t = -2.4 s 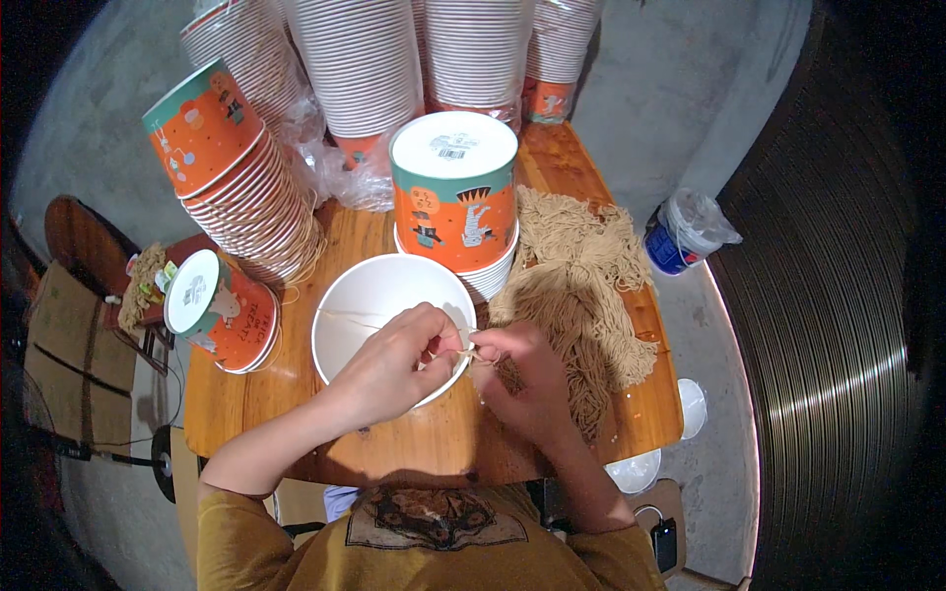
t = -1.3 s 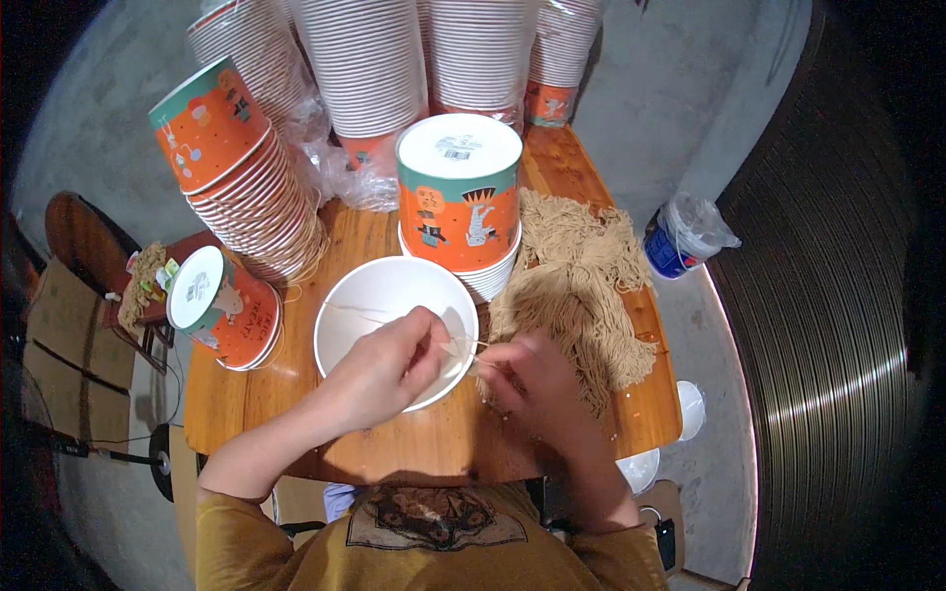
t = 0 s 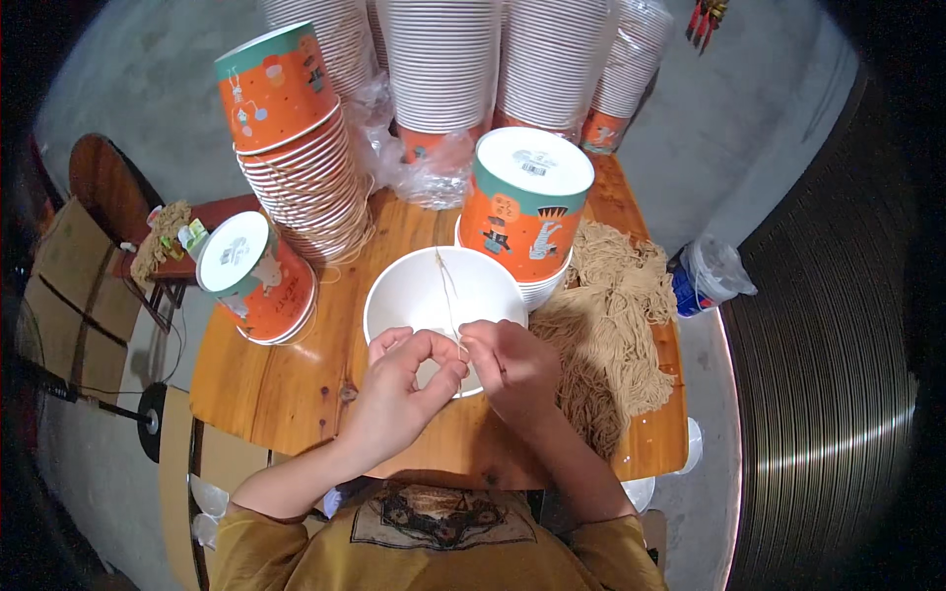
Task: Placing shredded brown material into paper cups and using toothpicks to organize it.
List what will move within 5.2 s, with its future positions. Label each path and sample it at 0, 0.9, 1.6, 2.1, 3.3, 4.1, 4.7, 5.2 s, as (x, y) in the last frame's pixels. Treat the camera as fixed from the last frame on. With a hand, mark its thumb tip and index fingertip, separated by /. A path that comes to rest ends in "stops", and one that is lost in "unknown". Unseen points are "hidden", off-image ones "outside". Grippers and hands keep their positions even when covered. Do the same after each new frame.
orange and teal paper bucket: (443, 318) (444, 314) (446, 311) (446, 311) (458, 312) (469, 316) (252, 351) (240, 264)
piece of brown twine: (452, 318) (470, 318) (465, 325) (460, 321) (477, 320) (498, 315) (313, 262) (336, 303)
left hand: (461, 373)/(456, 366) (467, 377)/(455, 367) (470, 378)/(460, 371) (465, 376)/(459, 369) (469, 383)/(464, 376) (470, 399)/(464, 396) (174, 299)/(174, 260) (196, 311)/(180, 281)
right hand: (467, 341)/(466, 340) (480, 381)/(483, 366) (477, 379)/(487, 366) (489, 360)/(498, 364) (503, 355)/(510, 351) (525, 306)/(523, 319) (345, 314)/(357, 329) (312, 275)/(316, 293)

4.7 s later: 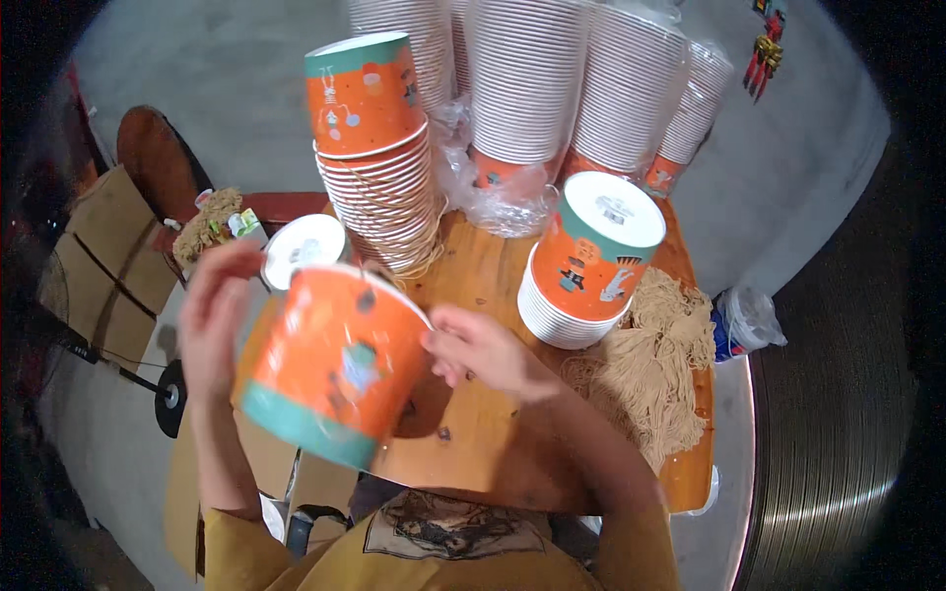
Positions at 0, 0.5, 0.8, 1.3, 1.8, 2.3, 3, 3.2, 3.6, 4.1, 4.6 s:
orange and teal paper bucket: (337, 363) (309, 267) (331, 280) stops
orange and teal paper bucket: (597, 247) (597, 247) (597, 247) (595, 230) (650, 129) (477, 308) (467, 316) stops
piece of brown twine: (387, 276) (399, 317) (404, 336) (404, 336) (404, 336) hidden hidden hidden hidden hidden hidden
piece of brown twine: hidden hidden hidden hidden hidden hidden (575, 349) (579, 349) (549, 399) (526, 399) (523, 404)
left hand: (241, 295)/(244, 255) (251, 306)/(237, 273) (306, 318)/(289, 286) (547, 326)/(528, 272) (544, 283)/(513, 233) (477, 382)/(478, 358) (484, 403)/(490, 370) (503, 396)/(510, 364) (543, 414)/(543, 396) (502, 417)/(490, 415) (503, 404)/(490, 409)
right hand: (421, 333)/(428, 348) (377, 286)/(378, 304) (505, 287)/(517, 254) (610, 230)/(623, 212) (677, 173)/(706, 160) (597, 347)/(598, 342) (587, 344)/(590, 342) (591, 344)/(592, 344) (565, 402)/(566, 394) (554, 390)/(551, 373) (535, 409)/(530, 404)

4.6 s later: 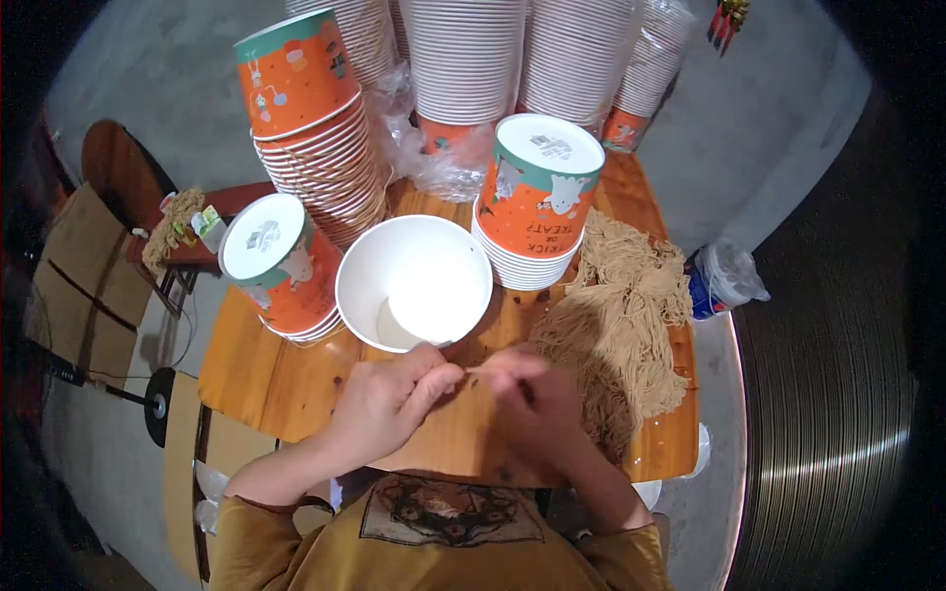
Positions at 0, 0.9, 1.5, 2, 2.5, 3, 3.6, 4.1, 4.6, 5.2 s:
piece of brown twine: (475, 371) (491, 335) (481, 323) (481, 323) (482, 328) (493, 358) (473, 370) (477, 319) (474, 314) (482, 328)
left hand: (450, 373)/(440, 379) (445, 362)/(456, 329) (460, 338)/(473, 304) (467, 326)/(472, 302) (476, 333)/(488, 293) (466, 371)/(480, 353) (467, 378)/(458, 361) (445, 338)/(460, 303) (451, 340)/(465, 303) (478, 322)/(469, 324)
right hand: (488, 376)/(483, 371) (496, 342)/(501, 344) (482, 335)/(491, 331) (482, 334)/(492, 329) (485, 341)/(494, 339) (494, 354)/(493, 361) (476, 373)/(480, 377) (482, 329)/(487, 326) (479, 322)/(488, 319) (486, 331)/(490, 330)

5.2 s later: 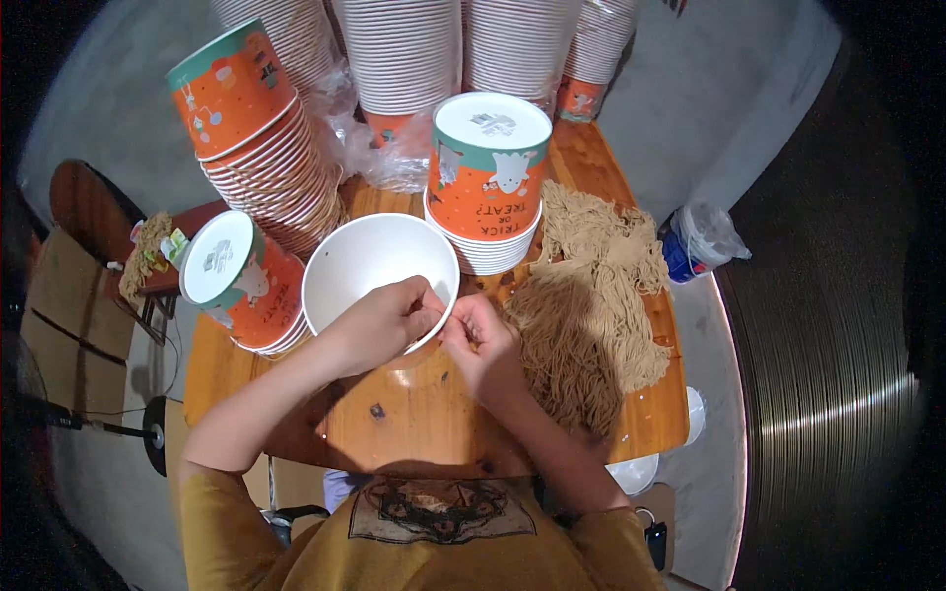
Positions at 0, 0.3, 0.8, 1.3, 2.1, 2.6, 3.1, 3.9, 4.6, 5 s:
orange and teal paper bucket: (380, 287) (383, 284) (381, 282) (381, 283) (391, 296) (397, 297) (395, 296) (400, 289) stops
piece of brown twine: (443, 321) (445, 320) (435, 287) (450, 291) (470, 296) (460, 328) (476, 319) (464, 314) (465, 309) (464, 325)
left hand: (437, 314)/(430, 318) (433, 308)/(423, 308) (430, 299)/(432, 288) (439, 300)/(440, 298) (459, 324)/(461, 329) (460, 317)/(463, 316) (451, 328)/(458, 311) (458, 312)/(460, 284) (457, 325)/(465, 296) (453, 324)/(449, 311)
right hand: (448, 322)/(452, 321) (455, 323)/(457, 321) (438, 305)/(442, 304) (455, 305)/(455, 300) (490, 288)/(483, 278) (461, 341)/(468, 339) (505, 316)/(496, 308) (475, 314)/(478, 311) (470, 318)/(476, 318) (473, 322)/(477, 320)

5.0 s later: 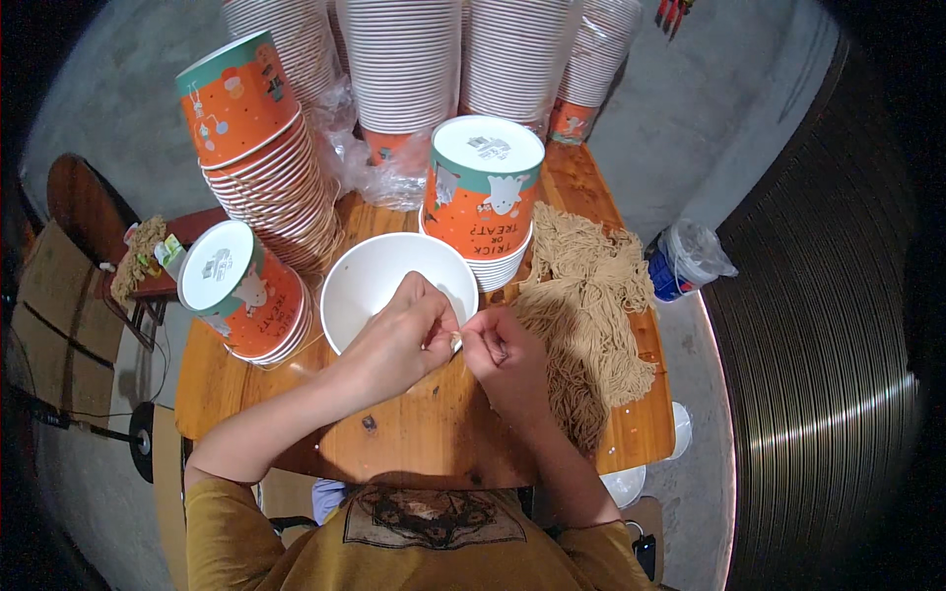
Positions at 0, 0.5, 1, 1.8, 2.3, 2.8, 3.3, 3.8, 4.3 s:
piece of brown twine: (457, 340) (453, 334) (452, 335) (468, 331) (464, 336) (475, 344) (471, 341) (468, 334) (467, 342)
left hand: (446, 338)/(443, 326) (449, 334)/(444, 318) (446, 334)/(437, 326) (455, 334)/(456, 300) (461, 333)/(458, 301) (464, 338)/(460, 309) (464, 339)/(460, 309) (465, 348)/(468, 313) (450, 336)/(449, 331)
right hand: (465, 337)/(470, 336) (454, 340)/(466, 333) (455, 344)/(468, 339) (472, 336)/(479, 329) (476, 346)/(478, 333) (481, 336)/(486, 331) (476, 332)/(478, 332) (478, 338)/(481, 333) (485, 343)/(489, 338)

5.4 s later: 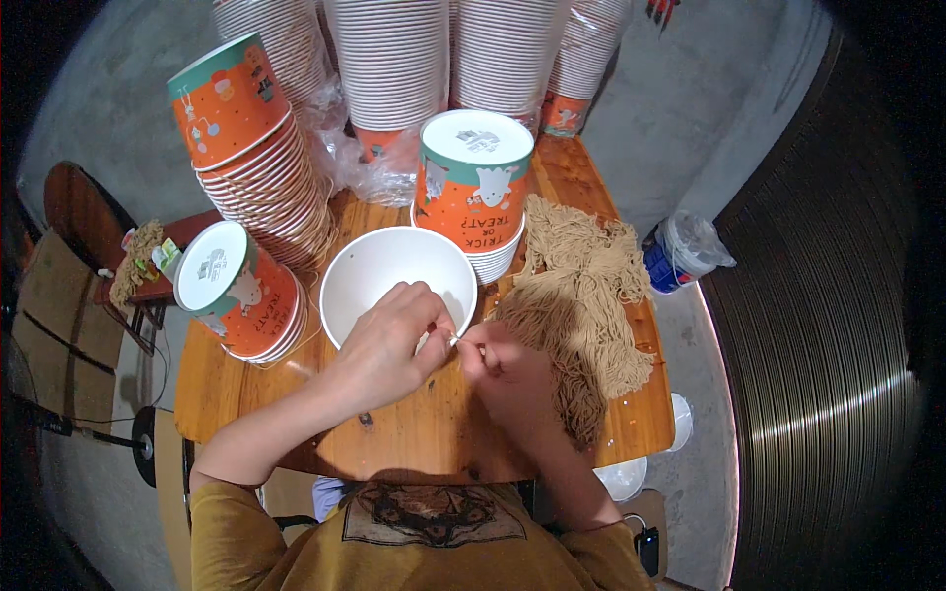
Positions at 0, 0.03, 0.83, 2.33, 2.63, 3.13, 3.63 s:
orange and teal paper bucket: (398, 298) (399, 300) (426, 310) (421, 297) (392, 291) stops
piece of brown twine: (454, 340) (454, 343) (417, 339) (423, 276) (441, 270) (460, 274) (462, 316)
left hand: (438, 337)/(435, 332) (439, 336)/(435, 330) (386, 385)/(390, 371) (344, 317)/(352, 304) (332, 289)/(345, 262) (462, 367)/(462, 342) (456, 326)/(451, 318)
right hand: (459, 352)/(467, 347) (460, 352)/(467, 348) (441, 323)/(445, 316) (487, 255)/(473, 260) (549, 256)/(530, 253) (527, 264)/(505, 261) (516, 305)/(522, 286)

